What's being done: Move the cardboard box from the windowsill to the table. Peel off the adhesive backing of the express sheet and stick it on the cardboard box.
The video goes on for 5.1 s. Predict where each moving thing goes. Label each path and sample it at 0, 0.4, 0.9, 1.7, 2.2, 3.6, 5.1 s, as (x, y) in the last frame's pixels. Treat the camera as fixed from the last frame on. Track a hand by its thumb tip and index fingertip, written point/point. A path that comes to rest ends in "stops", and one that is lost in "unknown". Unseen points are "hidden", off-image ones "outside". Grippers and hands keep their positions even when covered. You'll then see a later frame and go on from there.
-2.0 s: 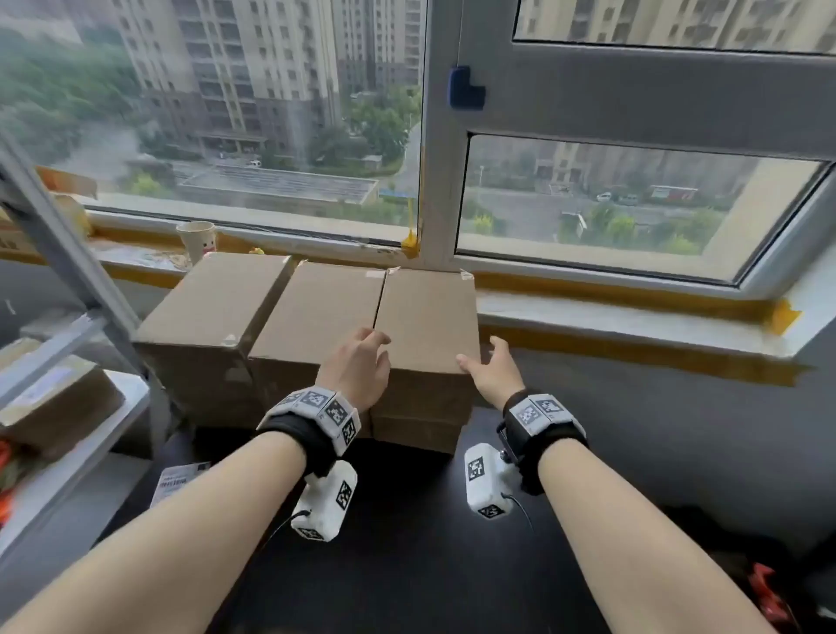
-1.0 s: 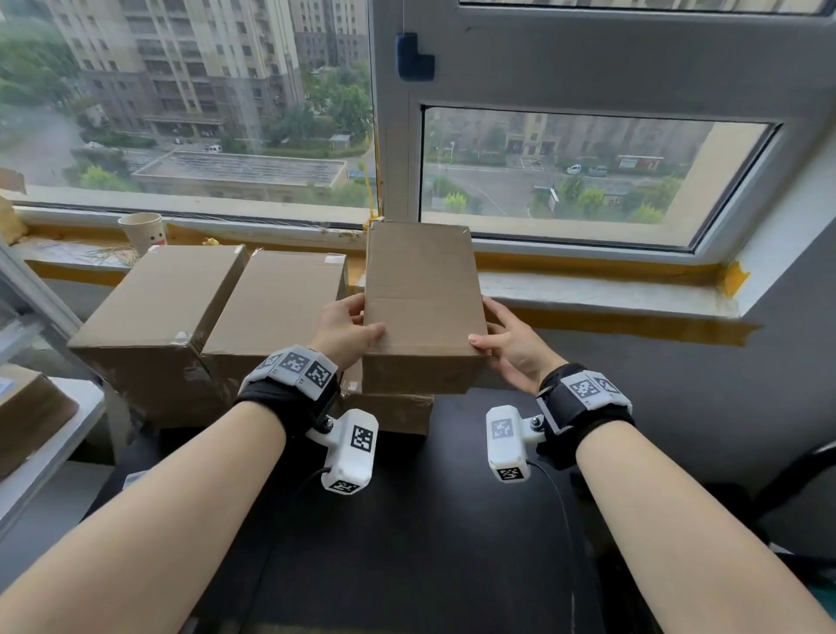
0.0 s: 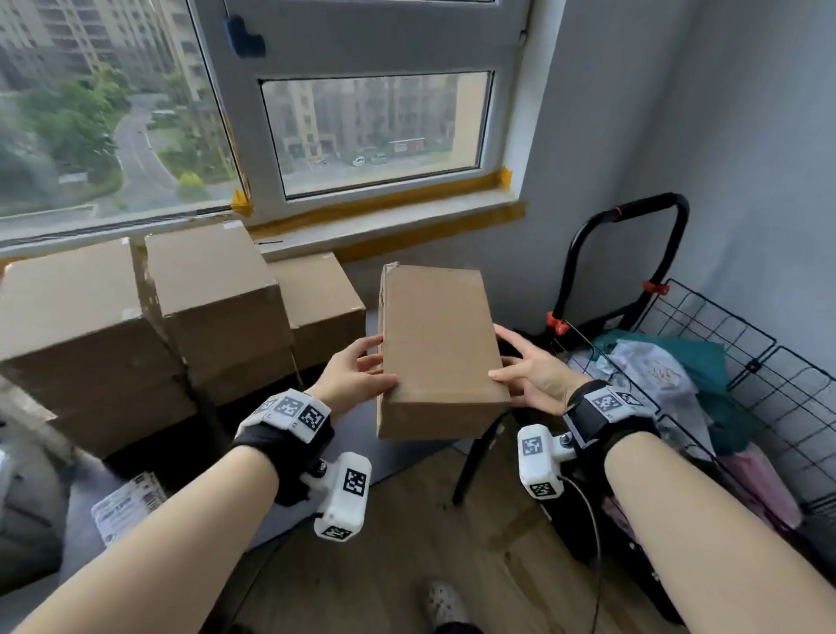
small brown cardboard box: (439, 348) (377, 421) (317, 414) (316, 390) stops
white printed express sheet: (128, 509) (128, 509) (128, 509) (128, 509) (128, 509) (130, 508) (160, 437)
stack of express sheets: (129, 510) (129, 510) (129, 510) (129, 510) (129, 510) (127, 527) (129, 509)
left hand: (397, 381)/(386, 342) (328, 474)/(333, 415) (272, 477)/(264, 432) (204, 484)/(209, 456) (103, 602)/(112, 574) (107, 527)/(115, 504) (119, 424)/(133, 428)
right hand: (491, 376)/(485, 326) (429, 458)/(426, 398) (354, 437)/(361, 387) (289, 429)/(280, 397) (159, 527)/(148, 500) (124, 485)/(117, 488) (124, 415)/(121, 422)

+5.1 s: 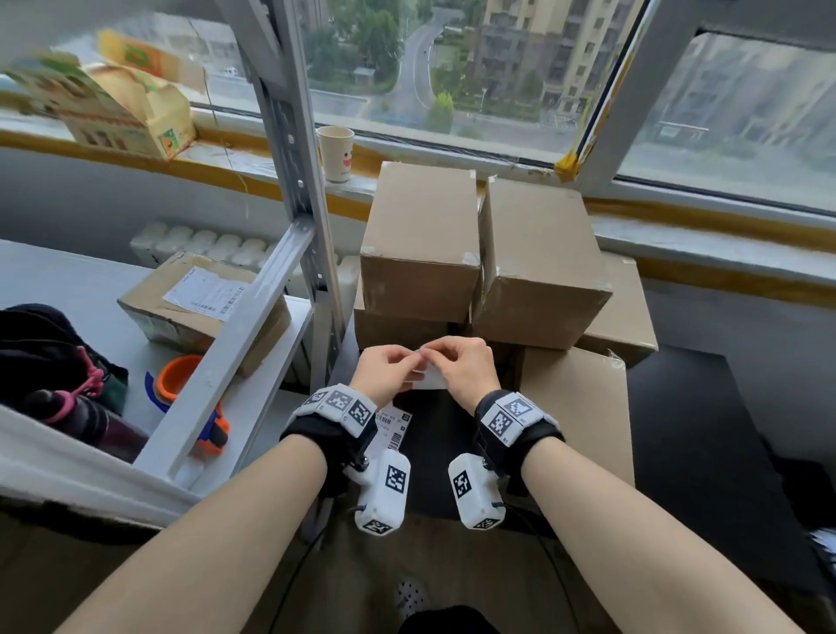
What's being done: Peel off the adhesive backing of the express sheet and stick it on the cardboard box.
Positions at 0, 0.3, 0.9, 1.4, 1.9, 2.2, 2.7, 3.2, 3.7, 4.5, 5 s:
white printed express sheet: (428, 375) (417, 377) (422, 381) (427, 378) (428, 373) (426, 374) (427, 373) (429, 357) (422, 365) stops
left hand: (419, 355)/(424, 363) (418, 347)/(419, 358) (424, 351)/(420, 358) (424, 351)/(426, 357) (430, 351)/(429, 361) (430, 359)/(428, 353) (437, 373)/(421, 329) (430, 359)/(430, 345) (431, 370)/(426, 347) (425, 355)/(428, 354) (401, 358)/(404, 361)
right hand: (425, 349)/(419, 353) (420, 359)/(410, 350) (422, 365)/(416, 356) (427, 360)/(421, 351) (435, 355)/(423, 354) (446, 353)/(437, 357) (444, 359)/(445, 360) (437, 350)/(432, 352) (434, 355)/(424, 355) (430, 360)/(422, 358) (439, 370)/(431, 371)

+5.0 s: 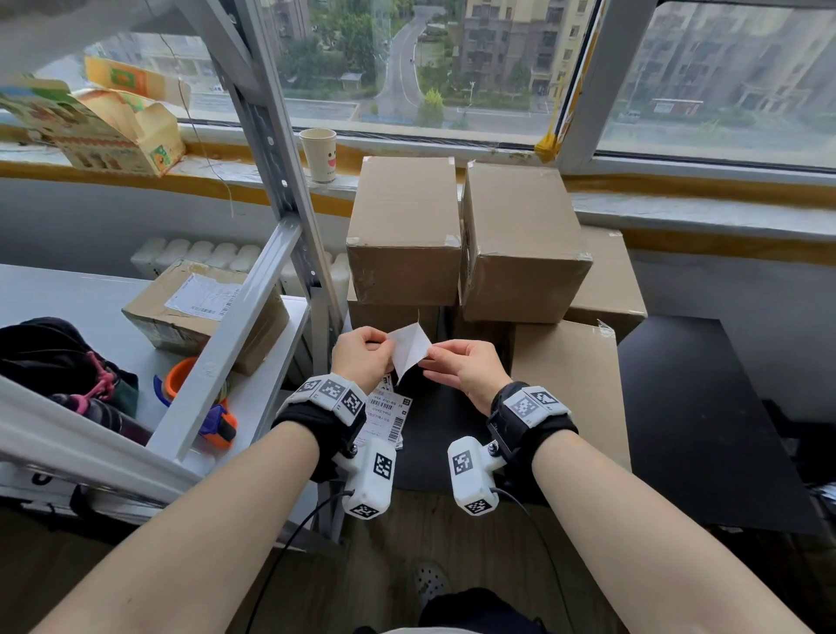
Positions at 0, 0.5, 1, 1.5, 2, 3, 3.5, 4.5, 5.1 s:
white printed express sheet: (411, 349) (451, 351) (479, 361) (518, 377) (512, 367) (459, 405) (490, 368) (564, 382) (568, 387)
translucent backing paper: (398, 348) (399, 351) (407, 357) (414, 389) (452, 365) (458, 353) stops
left hand: (393, 342)/(396, 344) (373, 348)/(378, 347) (369, 363)/(374, 363) (384, 388)/(386, 385) (425, 368)/(415, 367) (454, 380)/(448, 389) (466, 363)/(464, 369) (549, 386)/(537, 385) (548, 389)/(527, 380)
right hand: (430, 349)/(422, 352) (481, 346)/(475, 348) (517, 362)/(512, 365) (538, 371)/(534, 375) (529, 366)/(529, 364) (467, 401)/(463, 403) (509, 385)/(515, 384) (584, 378)/(587, 388) (589, 382)/(590, 390)

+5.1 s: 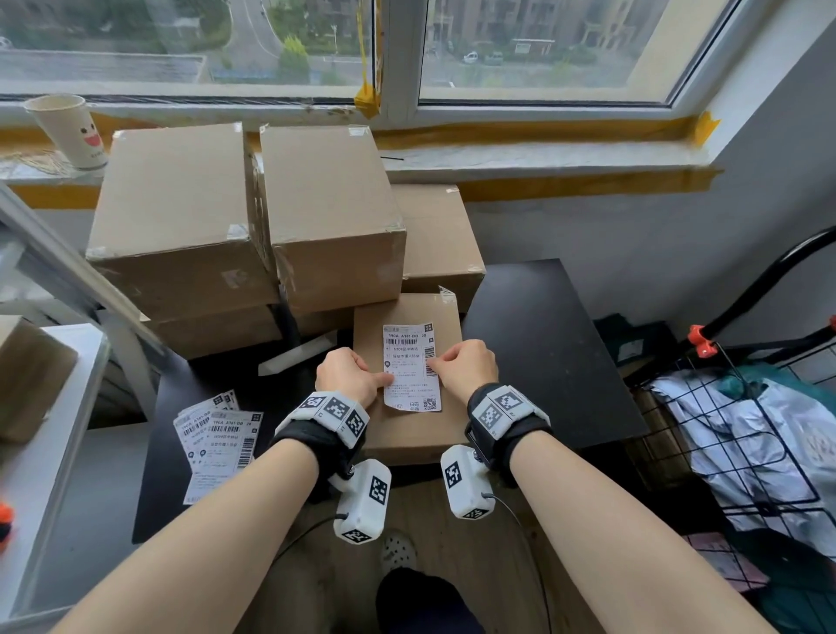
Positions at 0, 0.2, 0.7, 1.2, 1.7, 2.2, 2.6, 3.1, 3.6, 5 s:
small brown cardboard box: (410, 375) (410, 375) (410, 375) (410, 375) (410, 375) (410, 375) (410, 375) (411, 377) (411, 377) (557, 327)
white printed express sheet: (411, 367) (411, 368) (408, 371) (411, 367) (407, 368) (408, 371) (407, 369) (408, 369) (410, 369) (584, 310)
left hand: (391, 374)/(365, 372) (392, 374)/(367, 371) (398, 359)/(398, 322) (396, 413)/(395, 322) (396, 407)/(387, 341) (385, 410)/(377, 351) (382, 412)/(396, 371) (390, 406)/(395, 363) (377, 399)/(357, 370) (526, 341)/(523, 312)
right hand: (431, 357)/(436, 364) (430, 358)/(439, 365) (407, 356)/(406, 324) (418, 377)/(424, 321) (396, 399)/(417, 343) (404, 443)/(393, 401) (419, 374)/(420, 335) (428, 402)/(466, 346) (446, 402)/(462, 368) (625, 365)/(626, 322)

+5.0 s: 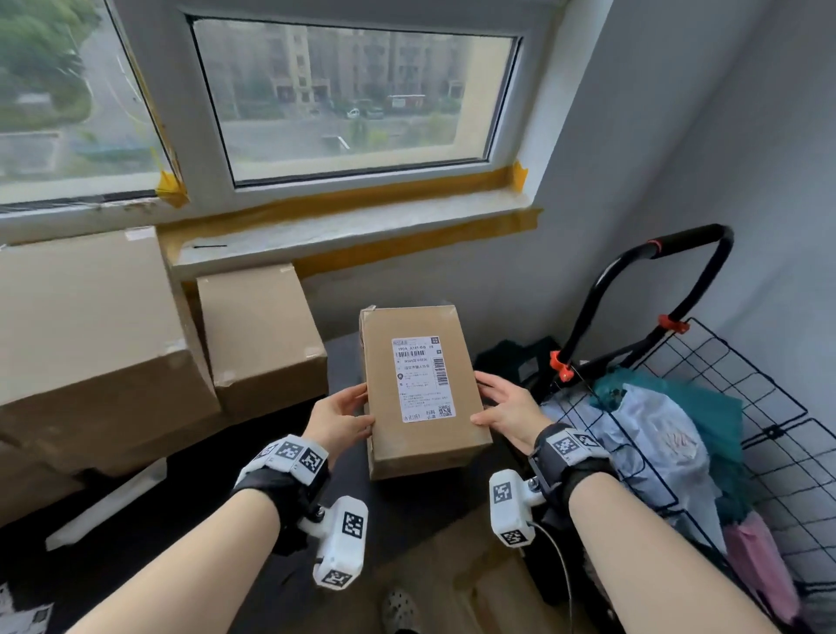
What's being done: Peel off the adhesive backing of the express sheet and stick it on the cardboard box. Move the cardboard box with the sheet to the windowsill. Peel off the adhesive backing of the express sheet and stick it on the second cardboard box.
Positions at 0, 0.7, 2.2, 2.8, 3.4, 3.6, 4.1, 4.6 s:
small brown cardboard box: (421, 388) (386, 323) (422, 293) stops
white printed express sheet: (423, 378) (398, 292) stops
stack of express sheets: (20, 614) (20, 614) (20, 614) (20, 614) (20, 614) outside outside outside
left hand: (373, 424)/(369, 389) (374, 335)/(356, 313) (143, 578)/(144, 561) outside outside outside outside outside
right hand: (475, 425)/(472, 376) (443, 318)/(434, 289) (259, 514)/(277, 489) outside outside outside outside outside

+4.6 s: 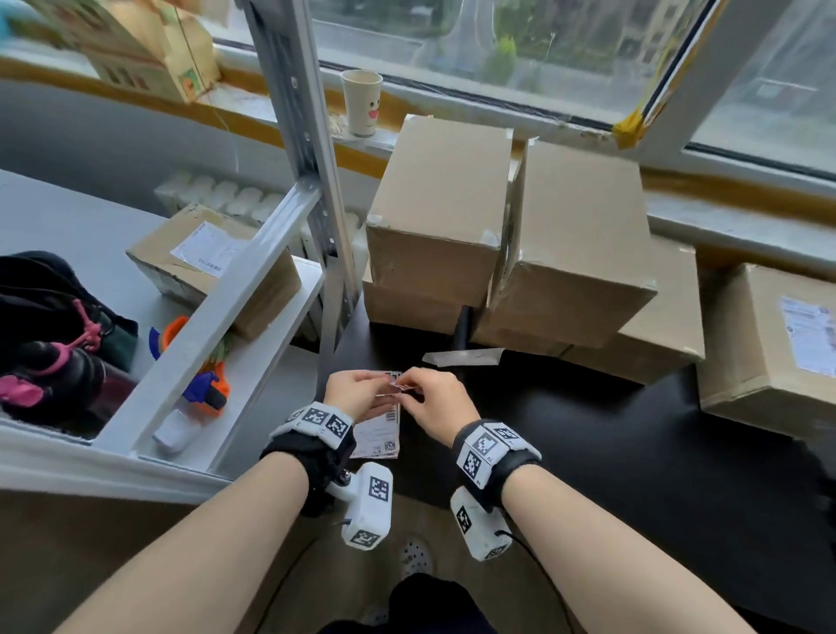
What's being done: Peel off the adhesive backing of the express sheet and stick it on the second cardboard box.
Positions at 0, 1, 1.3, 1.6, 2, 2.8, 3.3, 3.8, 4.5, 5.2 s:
white printed express sheet: (396, 388) (411, 391) (426, 386) (443, 366) (437, 370) (431, 384) (435, 379) (438, 379) (485, 373) (540, 373)
left hand: (389, 380)/(394, 380) (421, 346)/(420, 348) (438, 342)/(432, 340) (446, 335)/(446, 351) (451, 328)/(448, 343) (448, 344)/(446, 348) (453, 347)/(450, 351) (455, 355)/(443, 352) (419, 373)/(419, 374) (395, 387)/(396, 384)
right hand: (397, 393)/(394, 385) (446, 370)/(452, 366) (453, 353)/(454, 354) (456, 345)/(450, 340) (449, 342)/(442, 331) (440, 359)/(434, 343) (458, 344)/(447, 344) (454, 347)/(449, 346) (516, 367)/(512, 367) (581, 369)/(577, 372)

